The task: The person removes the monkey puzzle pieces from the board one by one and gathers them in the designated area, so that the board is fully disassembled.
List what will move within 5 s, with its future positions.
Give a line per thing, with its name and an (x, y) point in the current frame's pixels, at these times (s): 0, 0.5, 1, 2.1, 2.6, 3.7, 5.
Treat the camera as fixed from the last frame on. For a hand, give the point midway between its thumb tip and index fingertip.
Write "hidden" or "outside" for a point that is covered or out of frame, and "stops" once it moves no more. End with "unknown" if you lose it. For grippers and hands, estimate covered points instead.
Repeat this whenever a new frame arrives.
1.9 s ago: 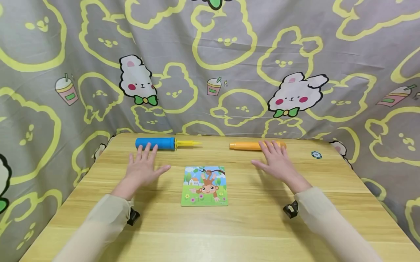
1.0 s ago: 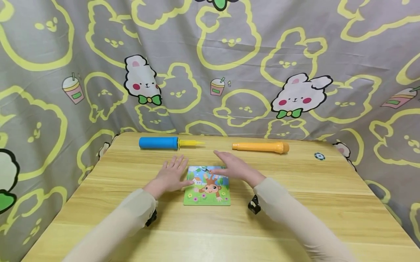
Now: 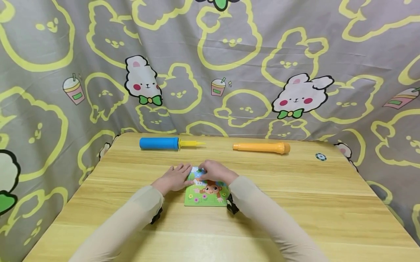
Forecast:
puzzle piece with sky and green leaves: (196, 173) (197, 173) (198, 172) (218, 164) (242, 170) stops
right hand: (198, 176) (198, 176) (198, 174) (221, 163) (245, 168) (246, 168) (203, 175)

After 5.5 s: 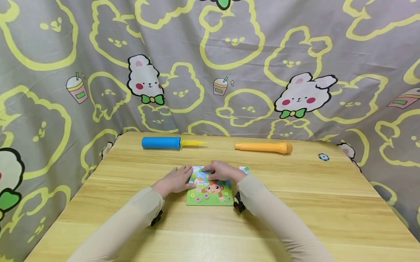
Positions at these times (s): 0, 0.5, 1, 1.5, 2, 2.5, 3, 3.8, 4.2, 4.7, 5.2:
puzzle piece with branch and monkey tail: (208, 173) (207, 172) (208, 171) (239, 165) (265, 170) (268, 172) stops
right hand: (204, 176) (204, 175) (210, 168) (243, 162) (268, 167) (269, 169) (269, 165) (225, 172) (216, 179) stops

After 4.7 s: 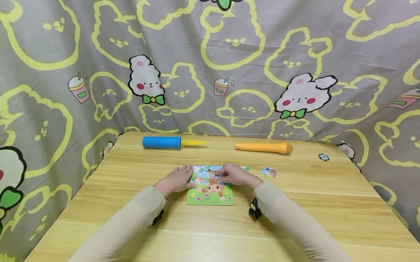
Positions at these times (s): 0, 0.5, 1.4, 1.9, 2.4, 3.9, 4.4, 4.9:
puzzle piece with branch tip and sky: (223, 173) (223, 173) (222, 172) (221, 172) (221, 171) (289, 169) (297, 172) (297, 174)
right hand: (217, 180) (216, 180) (218, 179) (218, 176) (217, 173) (292, 165) (301, 170) (302, 171)

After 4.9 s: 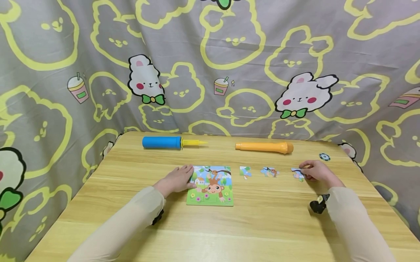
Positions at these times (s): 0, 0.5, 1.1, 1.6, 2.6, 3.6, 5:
puzzle piece with house and grass: (199, 183) (199, 183) (199, 183) (199, 183) (198, 183) (207, 178) (251, 194)
right hand: (303, 171) (280, 160) (229, 172) (203, 182) (200, 189) (210, 175) (253, 191)

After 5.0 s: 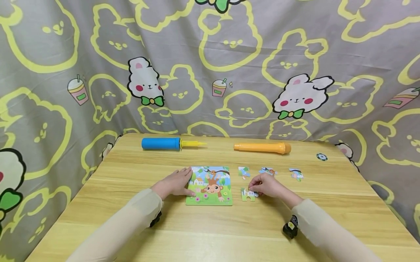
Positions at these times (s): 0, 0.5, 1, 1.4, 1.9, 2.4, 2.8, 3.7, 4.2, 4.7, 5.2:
puzzle piece with monkey face: (209, 186) (209, 186) (209, 186) (209, 186) (209, 186) (209, 186) (210, 186) (214, 179) (232, 180) (263, 189) (276, 195)
right hand: (251, 191) (251, 191) (242, 183) (223, 183) (211, 181) (210, 183) (210, 184) (213, 175) (236, 176) (268, 183) (279, 191)

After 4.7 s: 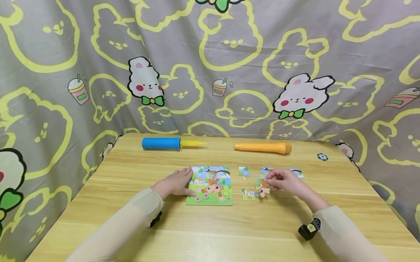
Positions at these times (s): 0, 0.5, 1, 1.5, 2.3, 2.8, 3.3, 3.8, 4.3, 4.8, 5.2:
puzzle piece with monkey face: (263, 189) (276, 195) stops
puzzle piece with monkey ear and bush: (224, 185) (224, 185) (224, 185) (224, 185) (224, 185) (224, 185) (223, 183) (223, 183) (223, 183) (223, 182) (246, 174)
right hand: (268, 182) (279, 191) (280, 193) (275, 186) (234, 182) (222, 186) (222, 185) (222, 189) (222, 189) (224, 183) (249, 176)

